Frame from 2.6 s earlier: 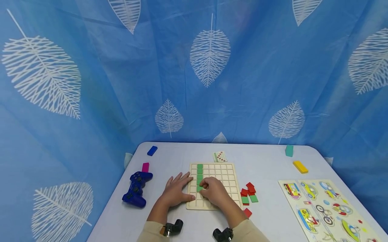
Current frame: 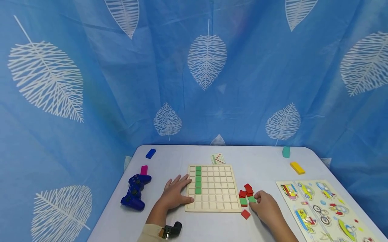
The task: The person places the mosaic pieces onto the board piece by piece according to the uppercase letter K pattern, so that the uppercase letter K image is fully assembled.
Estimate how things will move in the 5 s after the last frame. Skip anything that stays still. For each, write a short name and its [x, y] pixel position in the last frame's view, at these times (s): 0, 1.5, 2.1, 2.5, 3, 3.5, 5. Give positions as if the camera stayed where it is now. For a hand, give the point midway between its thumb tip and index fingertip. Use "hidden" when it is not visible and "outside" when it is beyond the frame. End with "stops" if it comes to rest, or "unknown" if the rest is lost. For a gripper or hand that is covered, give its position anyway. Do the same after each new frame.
green square tile: [252, 200] [232, 194] [201, 198] stops
right hand: [253, 203] [234, 197] [204, 201] [202, 201] [201, 201] [200, 201] [243, 199]

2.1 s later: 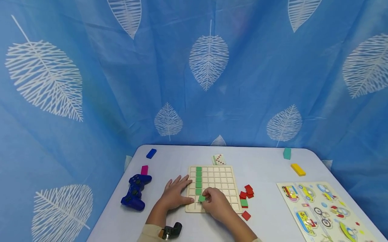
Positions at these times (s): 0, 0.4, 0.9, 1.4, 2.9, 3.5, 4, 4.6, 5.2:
right hand: [204, 202] [202, 201] [201, 202] [200, 201] [243, 200] [246, 206] [247, 206] stops

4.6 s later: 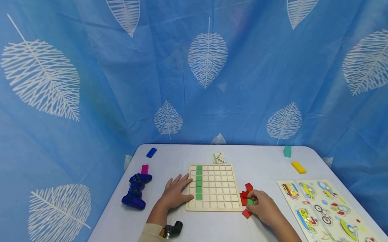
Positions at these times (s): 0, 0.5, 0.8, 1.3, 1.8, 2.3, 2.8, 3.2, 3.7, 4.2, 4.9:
green square tile: [250, 202] [251, 203] [250, 201] [232, 198] [206, 203] [198, 205] stops
right hand: [248, 204] [250, 205] [249, 204] [231, 201] [205, 207] [197, 210] [197, 210] [197, 208] [198, 208] [204, 202] [244, 197]

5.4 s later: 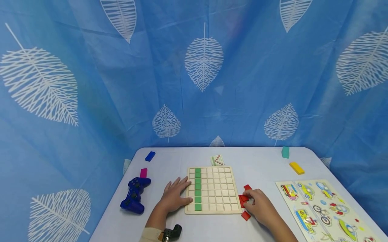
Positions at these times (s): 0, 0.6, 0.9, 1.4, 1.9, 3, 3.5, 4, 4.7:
red square tile: [245, 198] [246, 200] [246, 199] [231, 195] [213, 188] [204, 186] stops
right hand: [244, 201] [245, 203] [246, 203] [230, 196] [212, 190] [204, 188] [203, 187] [206, 186] [235, 192]

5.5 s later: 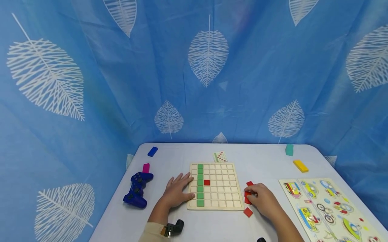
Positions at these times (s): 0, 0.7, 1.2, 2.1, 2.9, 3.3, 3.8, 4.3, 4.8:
red square tile: [247, 194] [249, 193] [250, 193] [242, 186] [214, 176] stops
right hand: [248, 195] [252, 193] [251, 196] [242, 188] [215, 177] [214, 178] [214, 178] [218, 178] [245, 179]

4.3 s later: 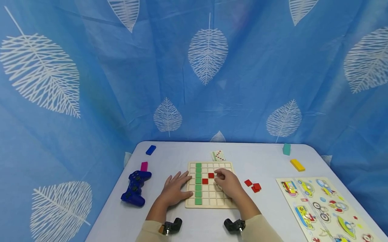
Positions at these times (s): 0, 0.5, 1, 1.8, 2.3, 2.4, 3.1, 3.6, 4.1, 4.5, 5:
red square tile: [256, 186] [256, 186] [256, 186] [254, 184] [254, 183] [254, 183] [230, 170] [218, 168] stops
right hand: [216, 176] [242, 178] [251, 183] [250, 185] [250, 184] [250, 185] [231, 172] [219, 170] [218, 170] [217, 170] [226, 169]

